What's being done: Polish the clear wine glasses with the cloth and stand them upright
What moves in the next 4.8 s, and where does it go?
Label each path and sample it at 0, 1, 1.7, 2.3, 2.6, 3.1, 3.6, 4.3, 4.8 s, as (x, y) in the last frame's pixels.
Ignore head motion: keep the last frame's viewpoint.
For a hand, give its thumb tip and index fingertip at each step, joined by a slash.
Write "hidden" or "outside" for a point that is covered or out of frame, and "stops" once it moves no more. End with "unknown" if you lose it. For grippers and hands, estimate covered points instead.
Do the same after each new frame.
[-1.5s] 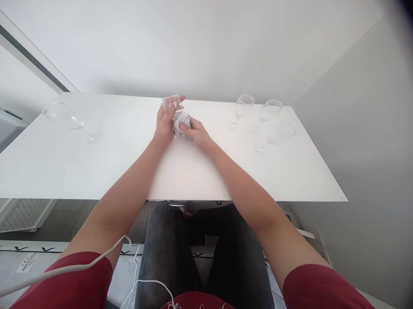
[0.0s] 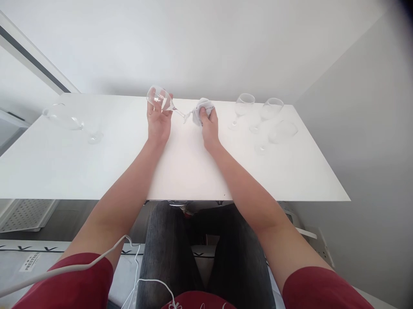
light grey cloth: (202, 111) (195, 116) (193, 125) (198, 121) (194, 125) (199, 120) (186, 133) (203, 146) (233, 155)
clear wine glass: (164, 101) (171, 103) (177, 106) (180, 110) (175, 109) (168, 107) (178, 111) (199, 120) (247, 131)
left hand: (155, 101)/(159, 88) (163, 109)/(165, 88) (161, 106)/(170, 88) (170, 111)/(180, 97) (160, 103)/(173, 95) (155, 98)/(171, 95) (181, 107)/(181, 98) (158, 98)/(174, 105) (182, 110)/(179, 128)
right hand: (200, 106)/(198, 108) (190, 110)/(193, 110) (189, 110)/(189, 119) (196, 108)/(195, 117) (193, 107)/(189, 120) (198, 108)/(199, 121) (185, 136)/(179, 130) (202, 149)/(199, 139) (232, 158)/(233, 146)

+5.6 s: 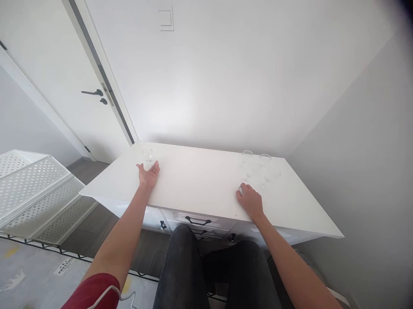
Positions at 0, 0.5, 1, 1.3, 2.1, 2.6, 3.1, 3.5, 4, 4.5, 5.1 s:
light grey cloth: (241, 191) (231, 191) (212, 167) (213, 162) (211, 162) (208, 161) (210, 161) (212, 159) (212, 164) (209, 157) (210, 160)
clear wine glass: (148, 158) (198, 157) (201, 159) (201, 159) (196, 157) (193, 156) (190, 157) (189, 157) (192, 155) (198, 156) (203, 157)
left hand: (137, 162)/(145, 161) (193, 157)/(195, 156) (208, 164)/(201, 154) (209, 162)/(199, 155) (205, 159)/(196, 154) (203, 158)/(192, 154) (199, 156)/(188, 154) (196, 158)/(186, 155) (198, 159)/(189, 152) (203, 156)/(200, 153) (209, 162)/(207, 156)
right hand: (241, 191)/(241, 190) (229, 190)/(229, 189) (213, 164)/(210, 162) (215, 156)/(213, 155) (213, 158)/(213, 161) (218, 155)/(215, 162) (220, 154)/(218, 163) (226, 153)/(220, 151) (226, 156)/(222, 158) (212, 157)/(211, 157) (219, 155)/(213, 151)

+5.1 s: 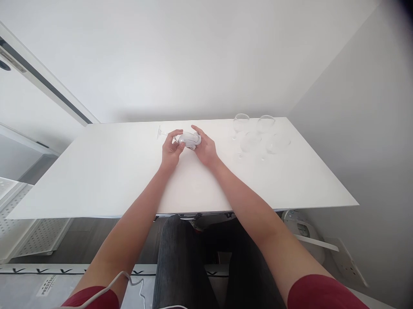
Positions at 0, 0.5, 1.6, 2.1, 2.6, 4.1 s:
light grey cloth: (190, 139) (186, 139) (203, 133) (204, 127) hidden hidden
clear wine glass: (177, 137) (176, 138) (196, 141) (192, 137) (186, 136) (189, 143)
left hand: (186, 144)/(183, 134) (186, 142)/(181, 134) (189, 145)/(195, 148) (192, 153)/(196, 143) (192, 147)/(193, 148) (195, 154)/(192, 158)
right hand: (201, 130)/(192, 125) (196, 131)/(189, 129) (199, 132)/(204, 126) (220, 124)/(213, 126) unknown

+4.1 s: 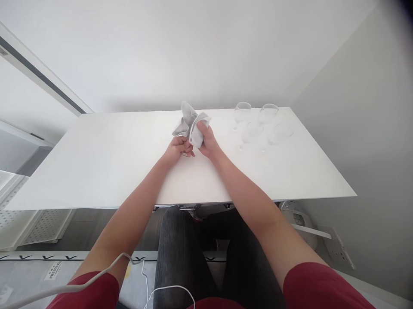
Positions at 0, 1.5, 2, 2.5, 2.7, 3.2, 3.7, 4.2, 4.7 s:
light grey cloth: hidden (179, 149) (179, 143) (184, 135) (187, 135) (189, 133) (194, 132) (184, 149) (186, 144)
clear wine glass: (187, 133) (169, 132) (164, 129) (160, 127) (168, 128) (174, 129) (173, 129) stops
left hand: (194, 145)/(190, 149) (161, 124)/(171, 121) (152, 123)/(166, 119) (149, 125)/(153, 116) (167, 135)/(163, 118) (175, 133)/(166, 118) (171, 133)/(167, 118) (158, 126)/(169, 118) (155, 123)/(170, 118)

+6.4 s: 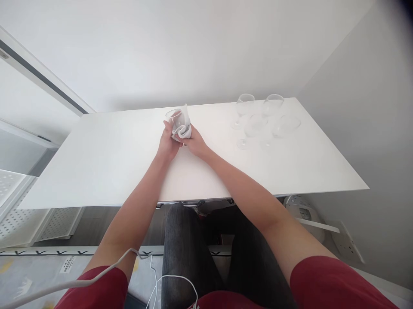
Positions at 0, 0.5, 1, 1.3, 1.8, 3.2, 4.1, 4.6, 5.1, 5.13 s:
light grey cloth: (183, 126) (179, 136) (196, 121) (203, 117) (189, 121) (182, 131) (178, 144) (177, 147) (212, 157) (214, 157)
clear wine glass: (176, 123) (171, 121) (185, 138) (188, 140) (185, 135) (163, 122) (167, 123) (168, 125) (186, 133) (192, 134)
left hand: (164, 116)/(181, 114) (159, 117)/(178, 116) (175, 118)/(193, 131) (180, 121)/(195, 137) (182, 121)/(193, 136) (148, 116)/(166, 113) (166, 120)/(165, 111) (168, 120)/(167, 113) (151, 118)/(166, 121) (153, 118)/(167, 125)
right hand: (173, 133)/(173, 124) (176, 130)/(174, 133) (192, 119)/(192, 117) (199, 120)/(196, 111) (189, 119)/(189, 124) (179, 129)/(182, 133) (181, 148)/(177, 143) (180, 151)/(174, 140) (195, 165)/(190, 149) (200, 166)/(194, 151)

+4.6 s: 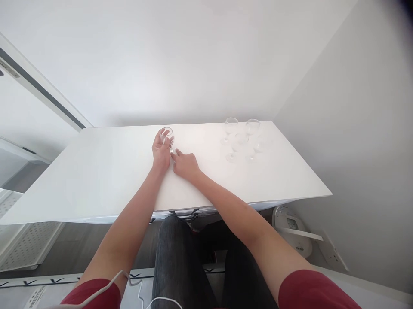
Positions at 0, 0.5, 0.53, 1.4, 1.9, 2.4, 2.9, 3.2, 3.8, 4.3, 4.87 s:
light grey cloth: (174, 160) (205, 168) (208, 169) (267, 185) (269, 188) (279, 172) (280, 177) (278, 177) hidden hidden hidden
clear wine glass: (237, 144) (237, 144) (237, 144) (237, 144) (237, 144) (237, 144) (237, 144) (237, 144) (237, 144) (238, 138) (205, 148)
clear wine glass: (167, 140) (183, 147) (188, 148) (265, 162) (265, 164) (265, 164) (265, 164) (265, 164) (263, 161) (260, 160) (233, 155)
clear wine glass: (230, 128) (230, 128) (230, 128) (230, 128) (230, 128) (230, 128) (230, 128) (230, 128) (230, 128) (231, 128) (195, 139)
left hand: (168, 136)/(167, 130) (153, 134)/(166, 136) (155, 134)/(166, 140) (184, 151)/(173, 157) (184, 151)/(183, 158) (185, 156)/(187, 151) (188, 162)/(186, 155) (205, 171)/(196, 158) (233, 160)/(230, 142) (233, 154)/(229, 147) (204, 163)/(201, 156)
right hand: (176, 163)/(172, 153) (191, 175)/(186, 161) (194, 177)/(189, 163) (269, 186)/(256, 177) (277, 184)/(265, 178) (286, 172)/(277, 167) (281, 171)/(272, 166) (269, 181)/(263, 166) (251, 175)/(246, 159) (248, 171)/(241, 160) (225, 168)/(223, 156)

